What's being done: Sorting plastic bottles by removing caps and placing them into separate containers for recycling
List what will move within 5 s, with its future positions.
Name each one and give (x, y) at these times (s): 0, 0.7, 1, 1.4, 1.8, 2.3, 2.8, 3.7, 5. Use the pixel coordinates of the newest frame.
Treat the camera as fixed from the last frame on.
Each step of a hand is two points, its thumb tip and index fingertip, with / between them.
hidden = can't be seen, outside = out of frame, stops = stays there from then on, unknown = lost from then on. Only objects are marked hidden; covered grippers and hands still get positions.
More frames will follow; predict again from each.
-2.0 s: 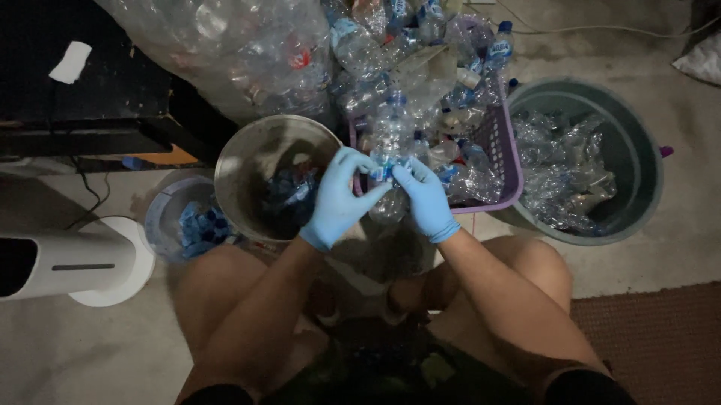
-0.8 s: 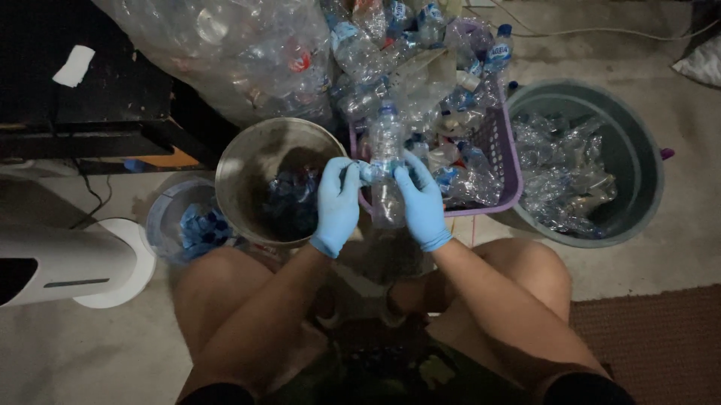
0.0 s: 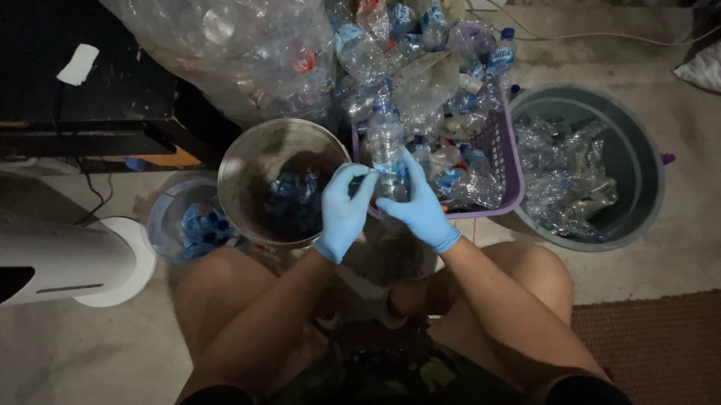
clear plastic bottle: (388, 161) (381, 166) (382, 168) (381, 166) (384, 166) (382, 170) (379, 171) (383, 162) (406, 151)
blue bottle label: (386, 172) (378, 171) (375, 173) (379, 169) (380, 169) (374, 172) (372, 175) (378, 171) (311, 178)
left hand: (377, 172)/(369, 171) (364, 165)/(365, 162) (357, 162)/(362, 162) (364, 170)/(357, 162) (370, 170)/(365, 169) (354, 161)/(353, 154) (362, 166)/(363, 163) (367, 174)/(363, 160) (298, 163)/(298, 164)
right hand: (377, 201)/(403, 147) (384, 199)/(397, 159) (375, 194)/(390, 156) (374, 197)/(388, 155) (378, 196)/(389, 155) (386, 199)/(385, 163) (390, 203)/(384, 169) (400, 179)/(393, 153) (407, 166)/(408, 151)

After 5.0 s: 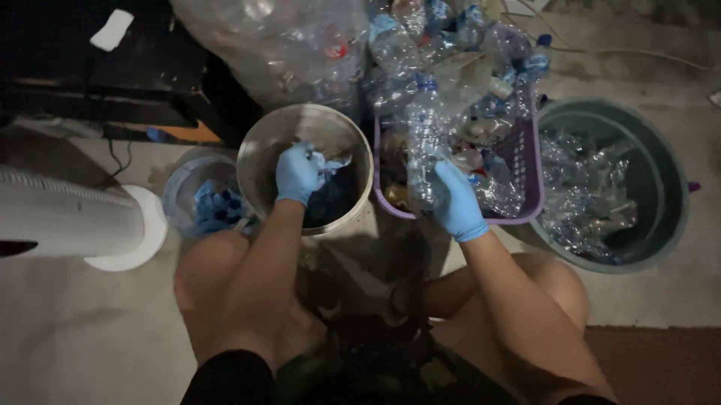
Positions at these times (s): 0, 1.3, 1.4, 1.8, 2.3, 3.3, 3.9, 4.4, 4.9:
clear plastic bottle: (425, 146) (384, 183) (382, 183) (369, 174) (379, 205) (367, 184) (370, 175) (519, 113) (621, 177)
blue bottle label: (326, 164) (312, 182) (312, 182) (312, 182) hidden hidden hidden hidden hidden
left hand: (313, 149)/(314, 150) (397, 147)/(392, 142) (409, 153)/(394, 144) (382, 151)/(362, 150) (362, 163)/(399, 141) (376, 160)/(367, 162) (376, 143)/(368, 139) (388, 169)/(377, 188) (407, 184)/(406, 162)
right hand: (424, 162)/(426, 148) (369, 215)/(367, 191) (363, 217)/(364, 195) (362, 199)/(372, 185) (373, 226)/(367, 244) (364, 212)/(370, 208) (366, 199)/(371, 188) (504, 134)/(506, 127) (614, 181)/(603, 188)

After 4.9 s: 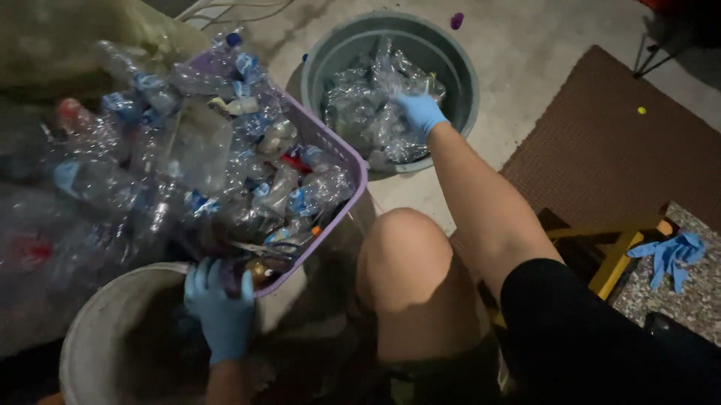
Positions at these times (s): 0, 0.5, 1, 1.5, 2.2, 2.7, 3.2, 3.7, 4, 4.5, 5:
clear plastic bottle: (392, 85) (398, 107) (398, 107) (398, 107) hidden hidden hidden hidden hidden hidden hidden
clear plastic bottle with blue neck: (321, 191) (321, 191) (321, 191) (315, 191) (191, 265) (144, 347) (123, 338) (117, 347) (103, 349) (106, 346) (115, 341)
blue Aqua bottle label: (300, 200) (300, 200) (300, 200) (268, 211) (191, 238) (149, 324) (118, 316) (110, 325) (98, 327) (105, 319) (112, 314)
dark-handled scissors: (270, 250) (270, 250) (270, 250) (270, 250) (270, 250) (270, 250) (270, 250) (268, 243) (245, 258) (201, 318) (195, 336)
left hand: (244, 272)/(221, 261) (260, 267)/(229, 251) (258, 265)/(235, 253) (254, 270)/(231, 259) (179, 268)/(192, 254) (153, 325)/(144, 312) (110, 324)/(115, 313) (86, 336)/(91, 330) (64, 349)/(75, 330) (75, 339)/(86, 322) (95, 329)/(103, 314)
right hand: (388, 97)/(391, 105) (411, 132)/(420, 124) (325, 128)/(325, 101) (317, 196)/(325, 186) (221, 300)/(198, 243) (174, 378)/(145, 344) (187, 298)/(175, 283) (276, 247)/(280, 239) (256, 269)/(257, 260) (202, 322)/(192, 316) (208, 340)/(197, 340)

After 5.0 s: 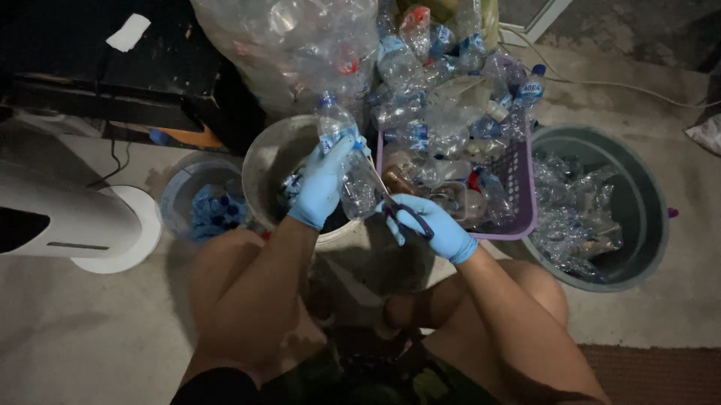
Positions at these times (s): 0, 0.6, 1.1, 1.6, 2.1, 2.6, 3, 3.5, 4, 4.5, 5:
clear plastic bottle with blue neck: (346, 155) (348, 156) (343, 154) (350, 157) (353, 160) (382, 181) (404, 185) stops
blue Aqua bottle label: (340, 139) (342, 141) (341, 140) (347, 143) (350, 147) (383, 166) (405, 172) (414, 172) (411, 173) (411, 173) (406, 174)
dark-handled scissors: (390, 202) (392, 202) (413, 189) (413, 194) (408, 196) (410, 207) hidden hidden hidden hidden hidden
left hand: (355, 139)/(357, 136) (351, 138)/(354, 132) (347, 135)/(351, 130) (351, 139)/(356, 135) (354, 142)/(358, 138) (383, 166)/(384, 156) (407, 180)/(387, 149) (405, 183)/(401, 181) (383, 172)/(383, 172) (393, 176)/(388, 172) (383, 166)/(389, 163)
right hand: (395, 213)/(384, 206) (392, 213)/(385, 205) (409, 196)/(411, 187) (409, 205)/(418, 201) (407, 202)/(413, 198) (407, 177)/(397, 167) (406, 175)/(405, 171) (412, 175)/(415, 173) (419, 172)/(419, 170) stops

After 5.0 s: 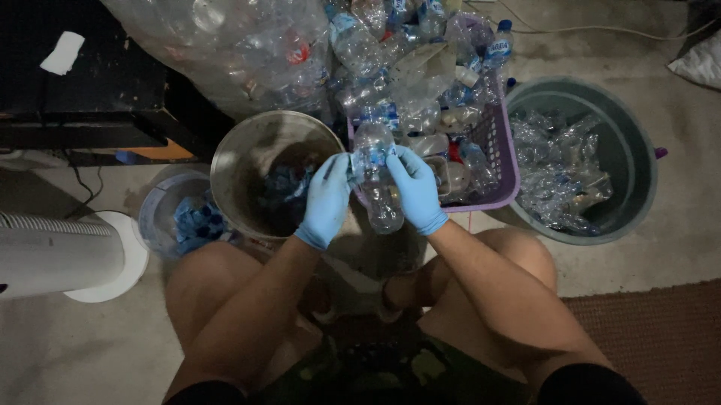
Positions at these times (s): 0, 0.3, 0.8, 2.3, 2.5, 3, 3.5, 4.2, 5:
clear plastic bottle with blue neck: (377, 171) (380, 172) (379, 172) (367, 171) (380, 166) (375, 160) (374, 169) (381, 158) (378, 201)
blue Aqua bottle label: (372, 160) (373, 159) (372, 160) (358, 164) (371, 161) (362, 165) (347, 170) (289, 174) (288, 190)
left hand: (349, 154)/(355, 150) (354, 161)/(357, 152) (357, 159)/(358, 154) (349, 160)/(346, 151) (362, 161)/(356, 150) (360, 167)/(358, 154) (351, 162)/(348, 157) (306, 177)/(284, 178) (312, 163)/(390, 118)
right hand: (388, 152)/(383, 150) (390, 151)/(384, 149) (387, 151)/(381, 142) (357, 190)/(369, 150) (365, 180)/(374, 149) (381, 161)/(388, 132) (367, 192)/(377, 149) (368, 190)/(384, 157) (394, 196)/(353, 192)

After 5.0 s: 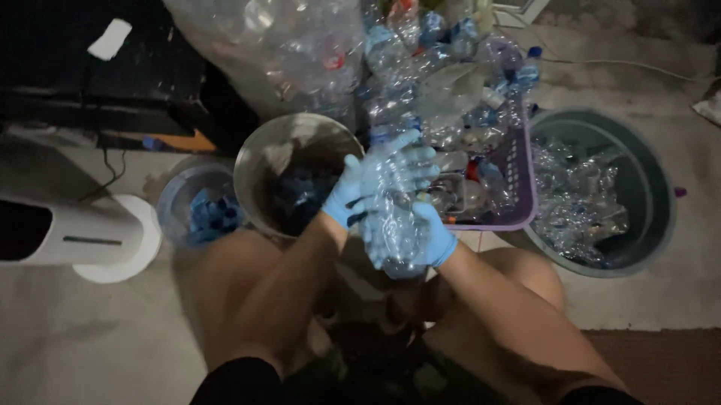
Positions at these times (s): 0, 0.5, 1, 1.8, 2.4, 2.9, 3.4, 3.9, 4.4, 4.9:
clear plastic bottle with blue neck: (397, 208) (397, 204) (387, 191) (393, 194) (376, 185) (376, 183) (372, 181) (377, 174) (546, 112) (627, 176)
left hand: (338, 165)/(418, 129) (406, 166)/(424, 153) (409, 156)/(396, 148) (376, 144)/(402, 124) (395, 147)/(384, 146) (388, 154)/(372, 150) (381, 146)/(368, 147) (401, 150)/(375, 136) (388, 185)/(366, 155) (386, 184)/(378, 163)
right hand: (412, 205)/(371, 197) (404, 223)/(376, 212) (369, 211)/(371, 196) (369, 231)/(365, 216) (365, 208)/(366, 198) (370, 198)/(376, 197) (358, 202)/(362, 197) (374, 201)/(380, 193) (525, 132)/(517, 126) (586, 209)/(616, 181)

